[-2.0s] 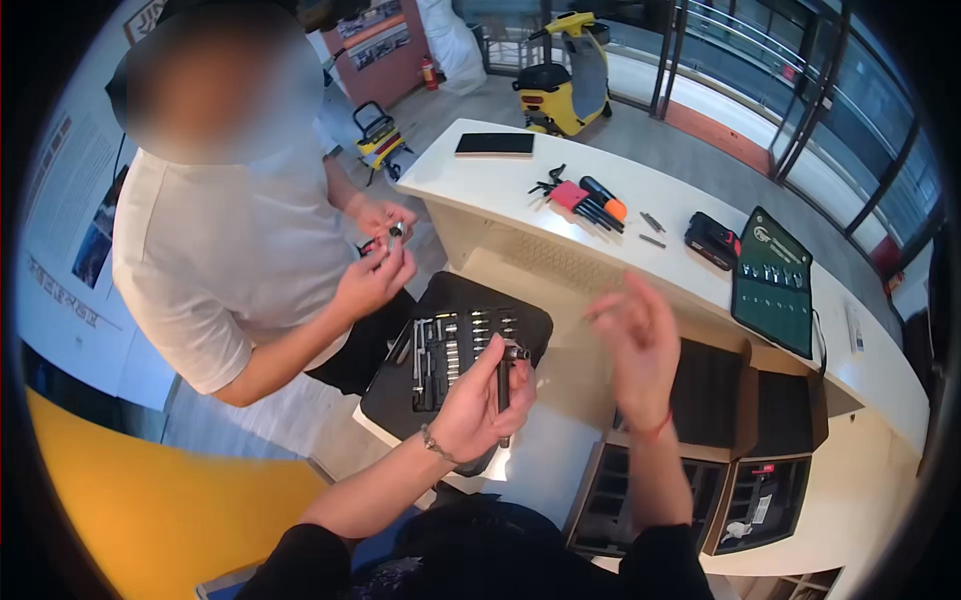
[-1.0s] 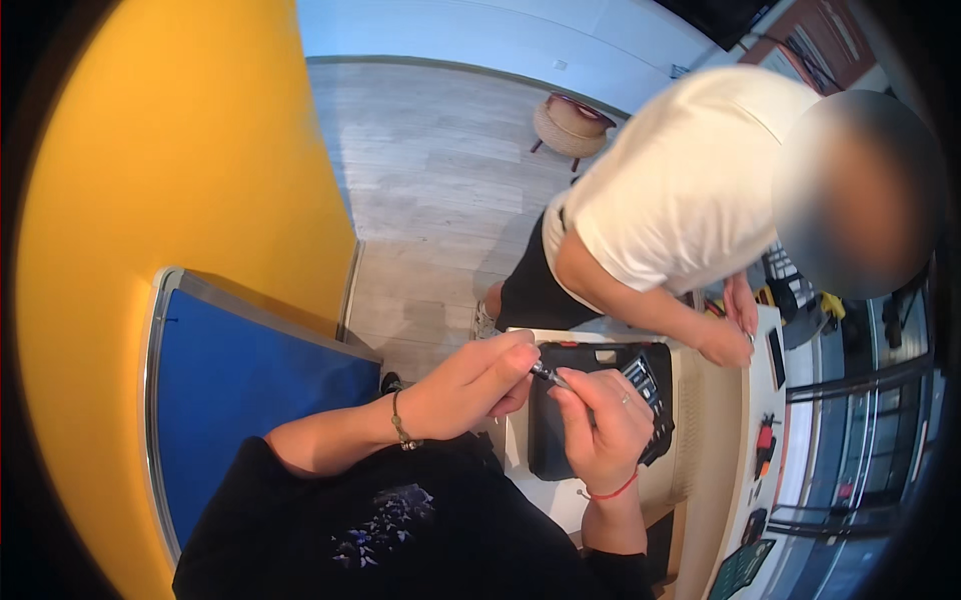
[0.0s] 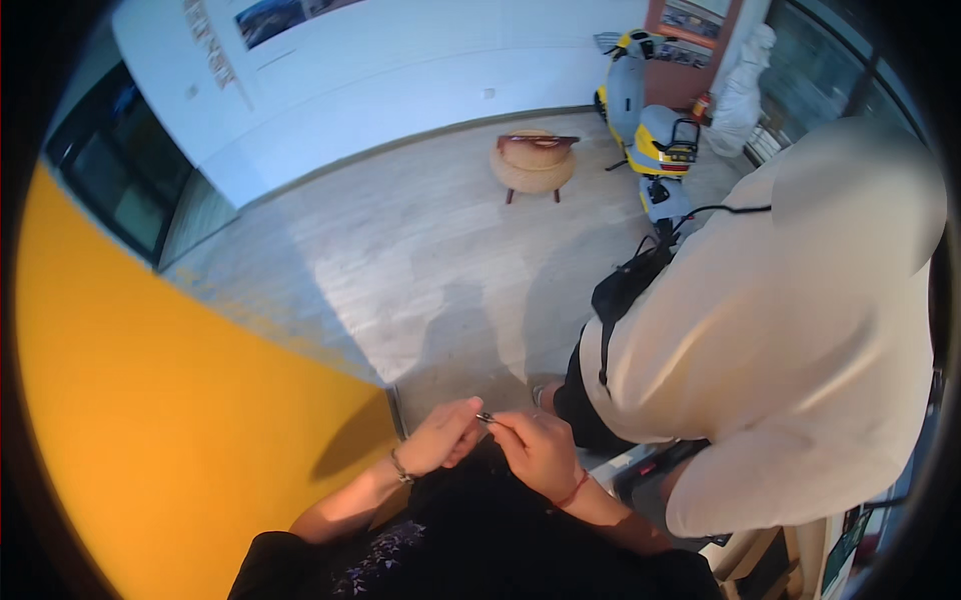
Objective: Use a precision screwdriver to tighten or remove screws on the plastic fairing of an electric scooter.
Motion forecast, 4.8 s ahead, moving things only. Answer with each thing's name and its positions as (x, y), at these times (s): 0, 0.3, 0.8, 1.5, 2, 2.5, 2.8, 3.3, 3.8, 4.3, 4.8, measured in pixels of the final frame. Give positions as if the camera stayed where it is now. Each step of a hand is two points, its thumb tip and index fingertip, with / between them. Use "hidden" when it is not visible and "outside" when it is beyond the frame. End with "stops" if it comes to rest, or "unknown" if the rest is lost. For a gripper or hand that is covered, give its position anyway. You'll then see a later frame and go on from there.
black-handled ratchet screwdriver: (480, 417) (493, 289) (460, 162) (569, 104) (632, 108) (662, 102) (686, 107) (680, 98) (645, 78) (646, 80) (646, 92)
thin metal screwdriver bit: (491, 420) (489, 287) (487, 158) (598, 117) (637, 106) (656, 98) (685, 105) (679, 97) (650, 82) (647, 83) (647, 94)
left hand: (476, 392)/(461, 438) (488, 282)/(485, 310) (458, 147)/(455, 172) (565, 103)/(562, 116) (630, 96)/(630, 102) (647, 86)/(649, 91) (632, 90)/(631, 95) (613, 72)/(606, 70) (614, 77)/(612, 79) (590, 47)/(588, 46) (587, 47)/(586, 46)
right hand: (494, 429)/(500, 420) (524, 324)/(532, 310) (483, 161)/(488, 157) (577, 104)/(576, 104) (623, 113)/(628, 119) (655, 99)/(653, 102) (681, 106)/(679, 107) (680, 97)/(675, 99) (655, 80)/(647, 82) (652, 82)/(645, 83) (651, 94)/(646, 95)

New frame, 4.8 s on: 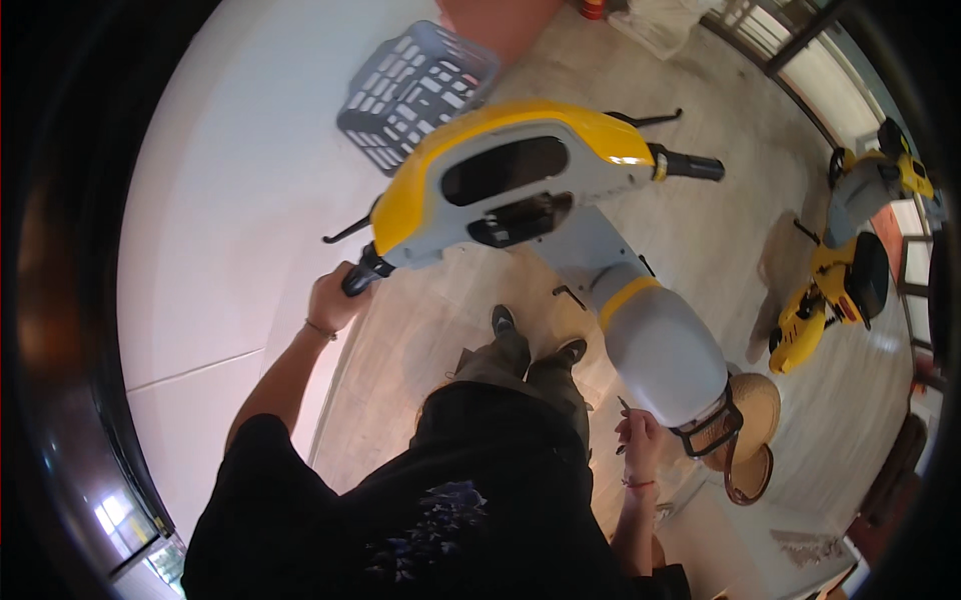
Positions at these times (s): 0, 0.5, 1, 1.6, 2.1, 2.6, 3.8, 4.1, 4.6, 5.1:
black-handled ratchet screwdriver: (625, 438) (598, 470) (501, 358) (475, 372) (469, 386) (473, 378) (522, 301) (531, 310) (479, 355) (495, 355)
thin metal screwdriver bit: (623, 403) (600, 449) (539, 412) (493, 383) hidden hidden (520, 277) hidden hidden hidden
gray and yellow scooter handlebar: (508, 177) (455, 177) (324, 129) (205, 118) (133, 246) (162, 249) (474, 182) (491, 196) (343, 289) (343, 289)
left hand: (365, 285)/(355, 278) (340, 285)/(332, 278) (281, 292)/(276, 291) (272, 359)/(267, 305) (283, 431)/(239, 385) (280, 376)/(235, 337) (381, 303)/(367, 290) (344, 310)/(355, 285) (470, 337)/(468, 330) (473, 351)/(467, 344)
right hand: (636, 409)/(623, 414) (606, 445)/(599, 446) (487, 352)/(485, 349) (455, 387)/(455, 388) (503, 390)/(502, 389) (441, 397)/(442, 396) (519, 281)/(519, 275) (535, 287)/(535, 282) (480, 332)/(478, 323) (512, 343)/(510, 345)

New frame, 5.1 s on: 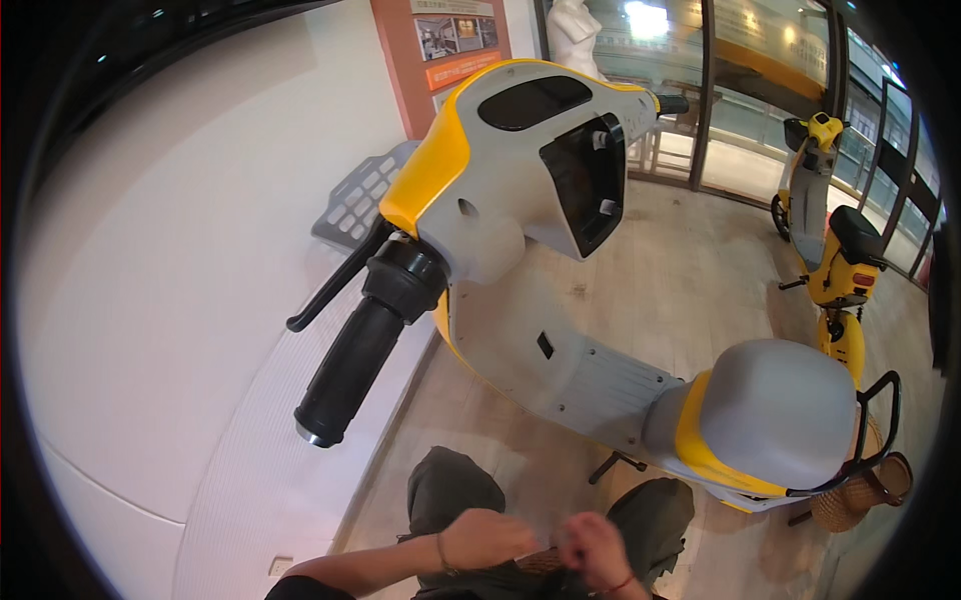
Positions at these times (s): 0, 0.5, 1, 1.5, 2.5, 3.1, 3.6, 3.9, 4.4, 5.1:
black-handled ratchet screwdriver: (572, 528) (613, 501) (636, 522) (614, 540) (544, 544) (534, 542) (546, 533) (547, 535) (534, 529) (502, 512)
thin metal screwdriver bit: hidden (535, 505) (569, 540) (571, 550) (522, 514) (523, 511) (520, 496) (521, 503) (498, 484) (464, 455)
left hand: (525, 546)/(512, 540) (537, 511)/(553, 501) (578, 547)/(572, 534) (573, 555)/(565, 550) (517, 487)/(529, 510) (516, 480)/(521, 515) (510, 465)/(519, 507) (510, 469)/(520, 508) (506, 461)/(510, 498) (454, 440)/(503, 475)
right hand: (586, 517)/(581, 523) (684, 469)/(677, 455) (704, 479)/(699, 469) (680, 515)/(687, 504) (549, 572)/(551, 555) (530, 563)/(542, 553) (540, 551)/(557, 537) (541, 549)/(556, 537) (528, 538)/(540, 534) (502, 540)/(495, 529)

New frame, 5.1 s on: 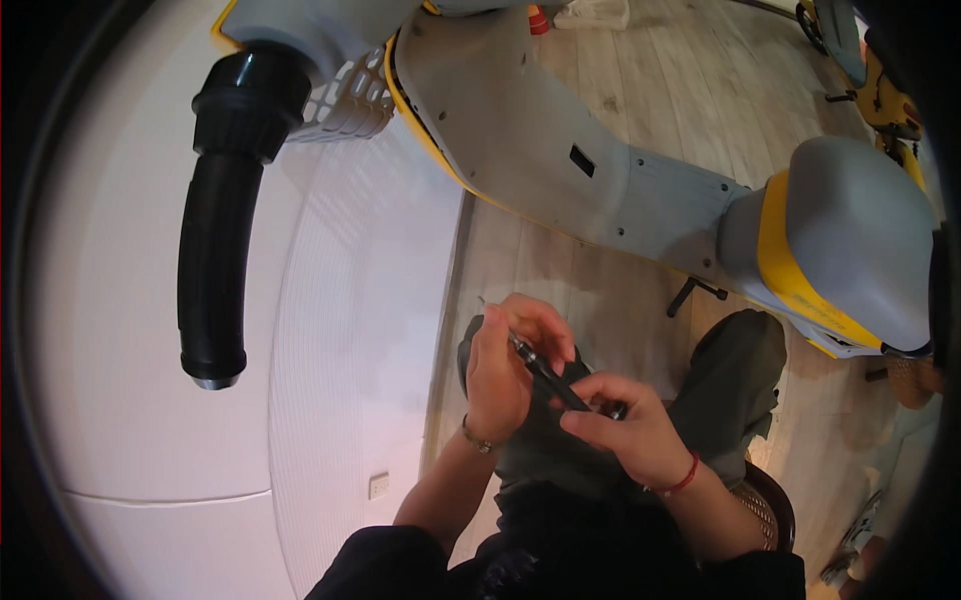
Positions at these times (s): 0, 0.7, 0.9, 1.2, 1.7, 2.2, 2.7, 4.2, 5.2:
black-handled ratchet screwdriver: (559, 387) (582, 401) (575, 404) (567, 396) (693, 412) (698, 293) (687, 285) (678, 304) (606, 363)
thin metal screwdriver bit: (495, 316) (522, 361) (489, 345) hidden hidden hidden hidden (666, 270) (570, 319)
left hand: (475, 300)/(552, 333) (483, 313)/(573, 374) (496, 317)/(561, 393) (514, 318)/(571, 399) (694, 356)/(715, 401) (707, 281)/(713, 299) (692, 277)/(696, 296) (660, 262)/(678, 270) (561, 316)/(587, 325)
right hand: (564, 424)/(555, 408) (604, 429)/(584, 429) (592, 431)/(582, 426) (585, 426)/(580, 425) (694, 431)/(687, 413) (695, 297)/(700, 290) (685, 281)/(689, 282) (683, 303)/(671, 296) (611, 382)/(610, 361)

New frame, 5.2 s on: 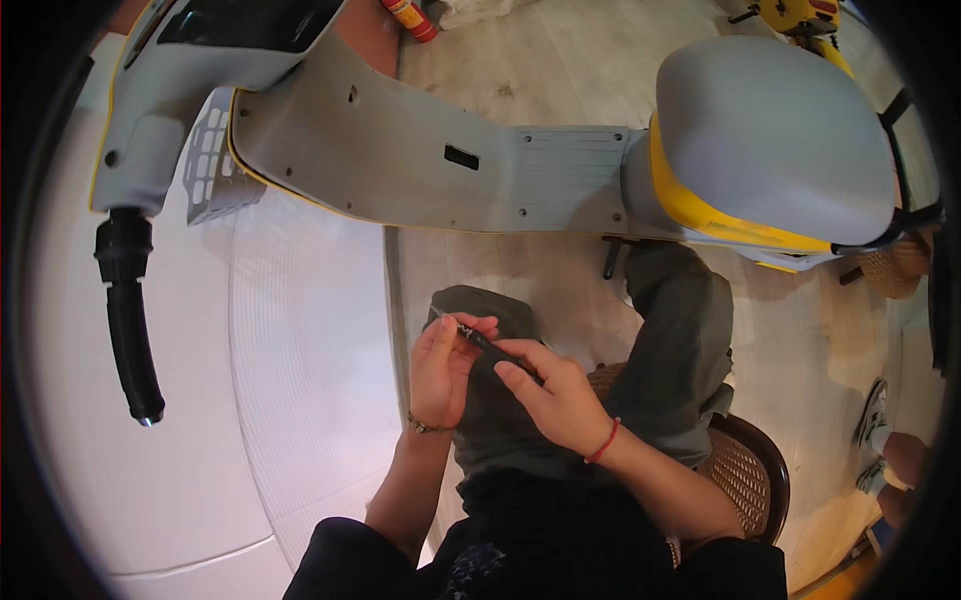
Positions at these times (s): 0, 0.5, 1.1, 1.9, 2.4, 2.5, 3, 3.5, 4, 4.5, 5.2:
black-handled ratchet screwdriver: (497, 352) (508, 241) (426, 223) (458, 117) (421, 82) (421, 81) (414, 83) (411, 80) (406, 75) (406, 80) (408, 68)
thin metal screwdriver bit: (447, 319) (462, 214) (387, 209) (424, 106) (389, 75) (386, 74) (386, 72) (385, 69) (387, 67) (387, 68) (388, 59)
left hand: (441, 318)/(471, 320) (438, 311)/(438, 294) (435, 343)/(445, 321) (456, 325)/(460, 307) (471, 319)/(472, 305) (469, 319)/(471, 305) (474, 316)/(476, 304) (475, 314)/(477, 303) (477, 307)/(477, 295) (490, 310)/(490, 300) (493, 308)/(492, 298)
right hand: (501, 371)/(500, 350) (505, 249)/(505, 242) (430, 224)/(425, 226) (460, 116)/(456, 121) (423, 79)/(419, 85) (421, 78)/(416, 84) (415, 83)/(412, 82) (409, 79)/(409, 79) (412, 70)/(407, 75) (410, 77)/(408, 82) (412, 74)/(408, 64)

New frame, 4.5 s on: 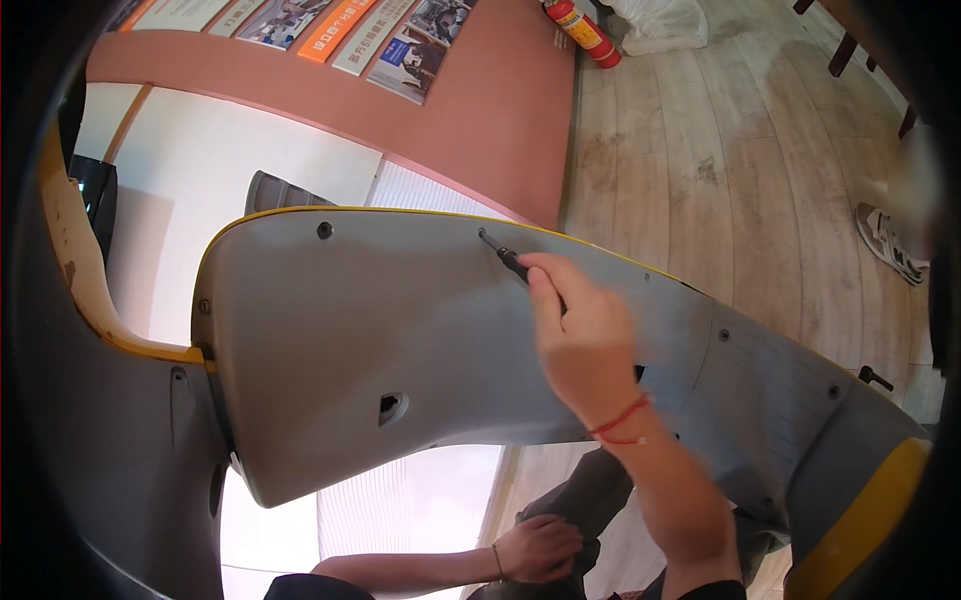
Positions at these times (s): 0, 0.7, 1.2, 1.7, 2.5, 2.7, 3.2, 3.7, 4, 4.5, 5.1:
black-handled ratchet screwdriver: (527, 274) (523, 272) (537, 257) (511, 281) (534, 265) (542, 276) (552, 251) (556, 256) (551, 265) (546, 254) (568, 257)
right hand: (532, 273)/(533, 273) (530, 291)/(526, 255) (574, 243)/(536, 250) (490, 327)/(525, 300) (557, 277)/(551, 241) (560, 311)/(558, 246) (552, 266)/(600, 292) (564, 261)/(561, 280) (564, 292)/(572, 257) (569, 251)/(564, 261) (607, 244)/(600, 249)

